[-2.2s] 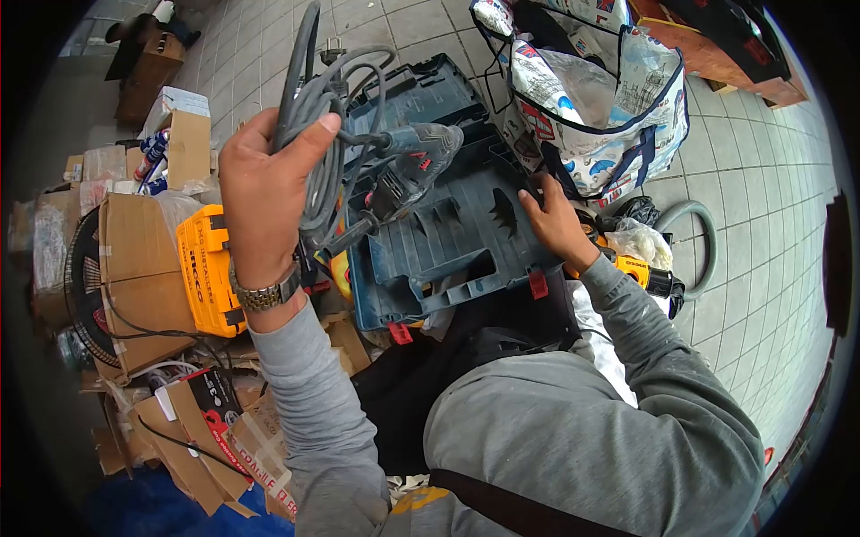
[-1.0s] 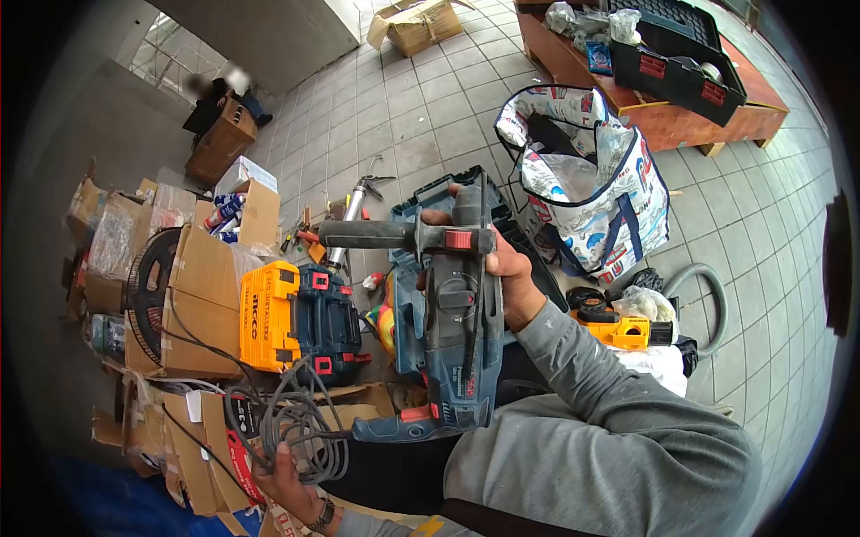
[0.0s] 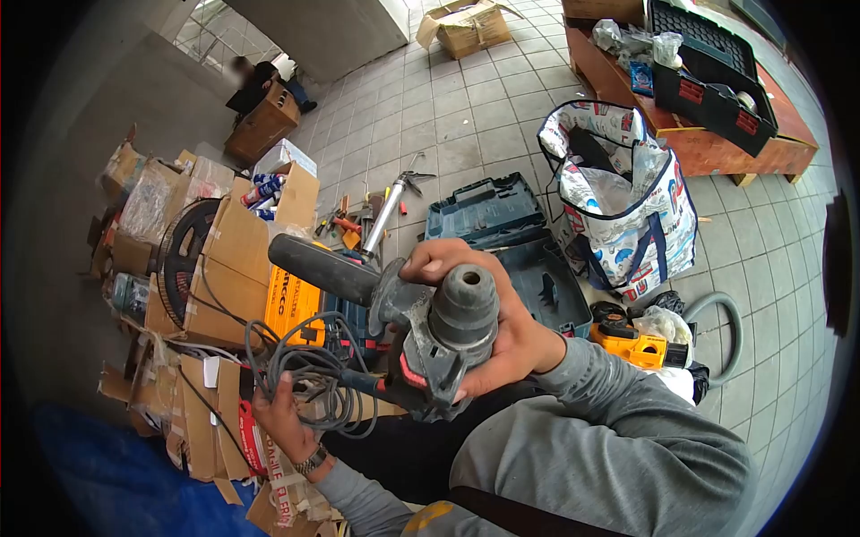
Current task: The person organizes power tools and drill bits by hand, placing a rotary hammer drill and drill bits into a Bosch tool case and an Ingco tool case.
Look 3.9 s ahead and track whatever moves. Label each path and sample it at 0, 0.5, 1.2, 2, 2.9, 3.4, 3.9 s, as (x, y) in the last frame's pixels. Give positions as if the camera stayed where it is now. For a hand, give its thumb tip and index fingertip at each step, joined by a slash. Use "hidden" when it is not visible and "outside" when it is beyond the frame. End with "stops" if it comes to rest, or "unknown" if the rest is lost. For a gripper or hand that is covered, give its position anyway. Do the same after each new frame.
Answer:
blue-grey rotary hammer drill: (430, 342) (402, 401) (353, 405) (344, 332) (354, 348) (365, 358) (367, 348)
grey drill power cord: (306, 383) (325, 369) (329, 343) (366, 304) (338, 333) stops
masonry drill bit with tape band: hidden hidden (491, 247) (491, 247) (477, 242) (422, 215) (318, 290)
left hand: (283, 374)/(282, 374) (291, 349)/(289, 349) (313, 338)/(310, 338) (374, 365)/(347, 342) (371, 352)/(333, 341) (388, 362)/(346, 354) (392, 361)/(344, 349)
right hand: (450, 401)/(427, 267) (427, 446)/(392, 387) (377, 446)/(335, 425) (332, 338)/(324, 302) (491, 250)/(490, 240) (439, 176)/(431, 181) (318, 248)/(314, 249)

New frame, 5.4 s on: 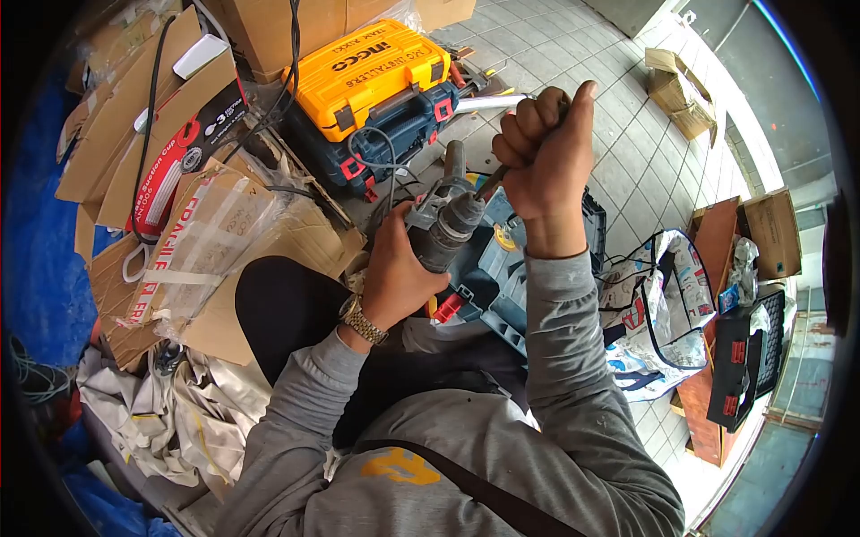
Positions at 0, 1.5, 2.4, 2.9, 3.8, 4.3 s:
blue-grey rotary hammer drill: (441, 231) (431, 234) (407, 202) (205, 162) (211, 190) (200, 254)
masonry drill bit with tape band: (497, 175) (577, 164) (532, 73) hidden hidden hidden
left hand: (445, 271)/(410, 199) (466, 270)/(434, 195) (462, 250)/(406, 167) (336, 311)/(122, 158) unknown
right hand: (582, 84)/(553, 121) (562, 135)/(510, 142) (431, 171)/(442, 133) (68, 368)/(103, 74) (132, 265)/(144, 136) (147, 373)/(142, 213)

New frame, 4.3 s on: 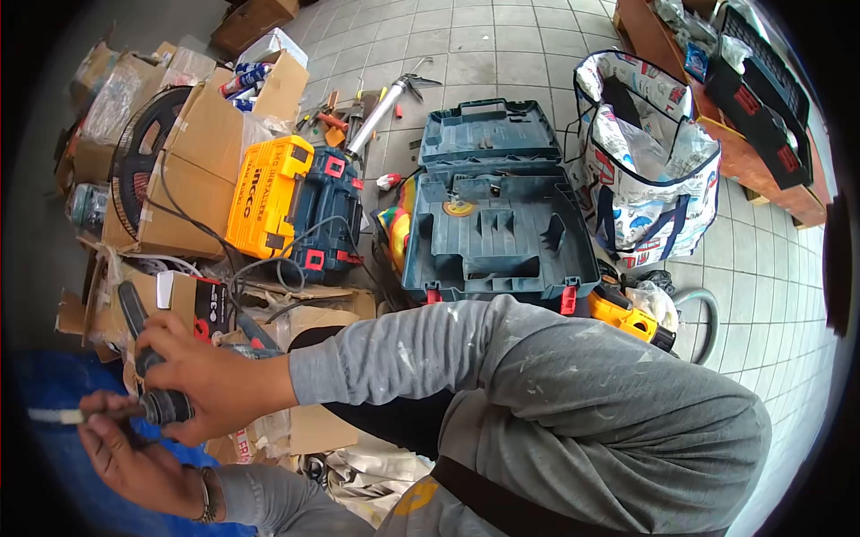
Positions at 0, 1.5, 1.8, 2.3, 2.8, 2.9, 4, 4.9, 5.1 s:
blue-grey rotary hammer drill: (188, 387) (230, 390) (231, 391) (235, 401) (208, 392) (190, 390) (497, 183) (491, 198) (493, 197)
masonry drill bit with tape band: (81, 415) (487, 167) (495, 165) (504, 172) stops
left hand: (85, 418)/(88, 395) (126, 382)/(138, 382) (126, 381)/(139, 385) (105, 455)/(90, 440) (202, 432)/(177, 397) (172, 442)/(155, 399) (456, 208)/(447, 221) (462, 231)/(455, 231) (444, 215)/(440, 203)
right hand: (183, 430)/(157, 384) (511, 169)/(507, 166) (520, 166)/(513, 163) (312, 326)/(288, 280) (273, 425)/(201, 344) (270, 424)/(187, 335) (532, 159)/(539, 173) (518, 188)/(528, 180) (535, 185)/(535, 184)

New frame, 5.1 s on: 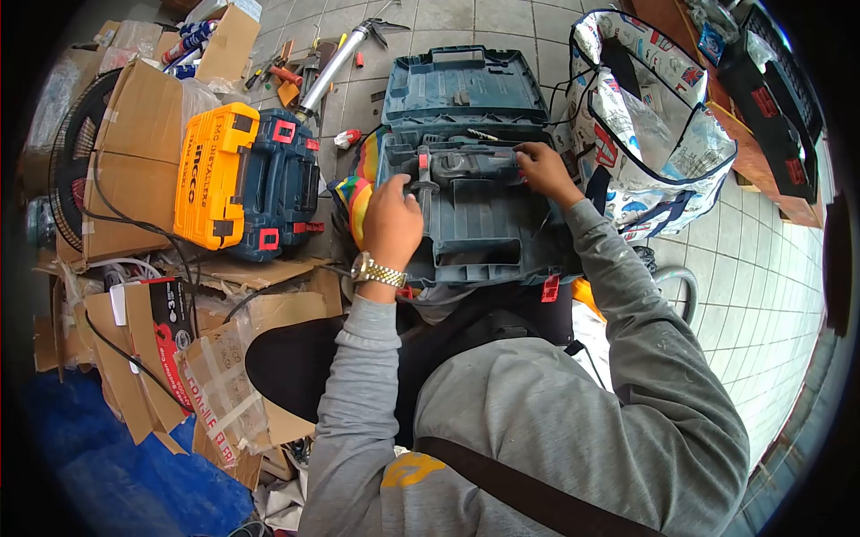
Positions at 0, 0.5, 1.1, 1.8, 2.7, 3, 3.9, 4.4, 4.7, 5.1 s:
grey drill power cord: (336, 268) (430, 318) (416, 216) (449, 215) (465, 172) (486, 200) (513, 191) (520, 215) (515, 199) (431, 206)
left hand: (410, 196)/(405, 180) (373, 310)/(366, 278) (268, 244)/(260, 242) (450, 249)/(454, 237) (288, 220)/(286, 218) (465, 252)/(459, 250) (278, 240)/(280, 246) (498, 236)/(486, 227) (376, 256)/(361, 256) (250, 235)/(251, 249)
right hand: (519, 154)/(517, 151) (534, 285)/(545, 259) (524, 245)/(533, 238) (464, 213)/(454, 223) (518, 166)/(522, 192) (504, 176)/(499, 201) (575, 161)/(573, 178) (486, 208)/(473, 224) (553, 181)/(541, 197) (482, 202)/(487, 217)

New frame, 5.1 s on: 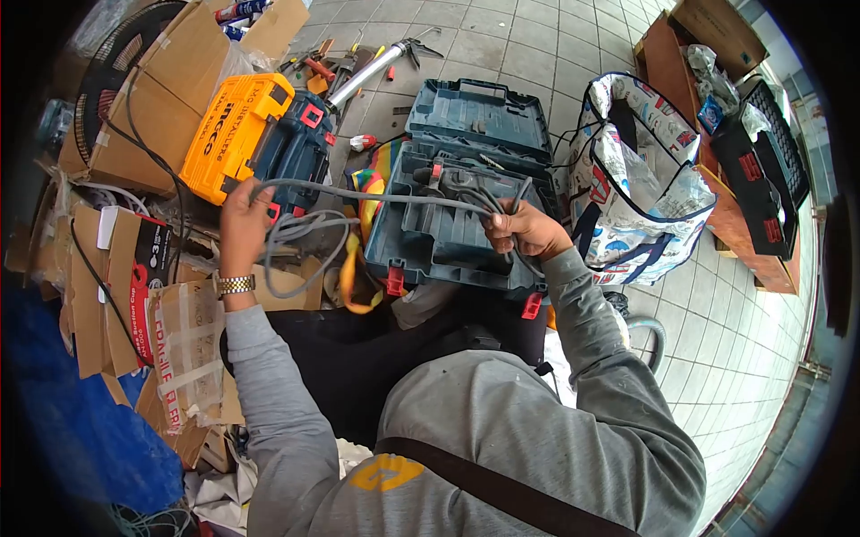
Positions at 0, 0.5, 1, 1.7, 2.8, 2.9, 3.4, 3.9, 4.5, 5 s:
grey drill power cord: (443, 204) (524, 219) (525, 199) (516, 200) (508, 208) (509, 208) (511, 212) (361, 211) (479, 201) (525, 217)
left hand: (273, 185)/(268, 200) (421, 238)/(407, 232) (361, 150)/(355, 140) (283, 135)/(287, 102) (332, 180)/(337, 156) (361, 203)/(361, 175) (282, 195)/(282, 176) (67, 264)/(70, 258) (186, 34)/(245, 16) (532, 246)/(520, 251)
right hand: (492, 205)/(494, 221) (563, 180)/(560, 201) (578, 175)/(565, 187) (546, 180)/(548, 191) (544, 183)/(541, 193) (543, 181)/(542, 191) (547, 181)/(550, 195) (573, 198)/(580, 208) (549, 180)/(544, 198) (568, 183)/(570, 203)

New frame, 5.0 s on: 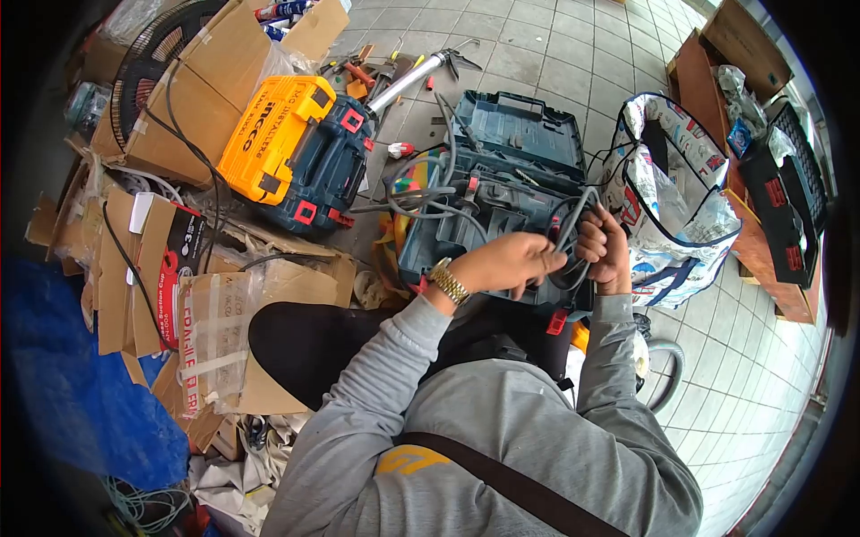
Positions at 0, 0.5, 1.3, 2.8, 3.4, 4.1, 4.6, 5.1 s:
grey drill power cord: (558, 235) (565, 217) (565, 219) (565, 203) (566, 223) (559, 218) (546, 208) (483, 222)
left hand: (563, 264)/(551, 268) (382, 174)/(368, 168) (498, 218)/(486, 212) (553, 178)/(539, 208) (553, 225)/(530, 244) (511, 179)/(509, 204) (491, 216)/(476, 219) (472, 263)/(456, 254)
right hand: (601, 204)/(602, 223) (628, 210)/(628, 226) (626, 218)/(615, 238) (532, 248)/(545, 209) (519, 262)/(550, 207) (588, 225)/(578, 229) (557, 198)/(563, 205) (483, 238)/(487, 232)

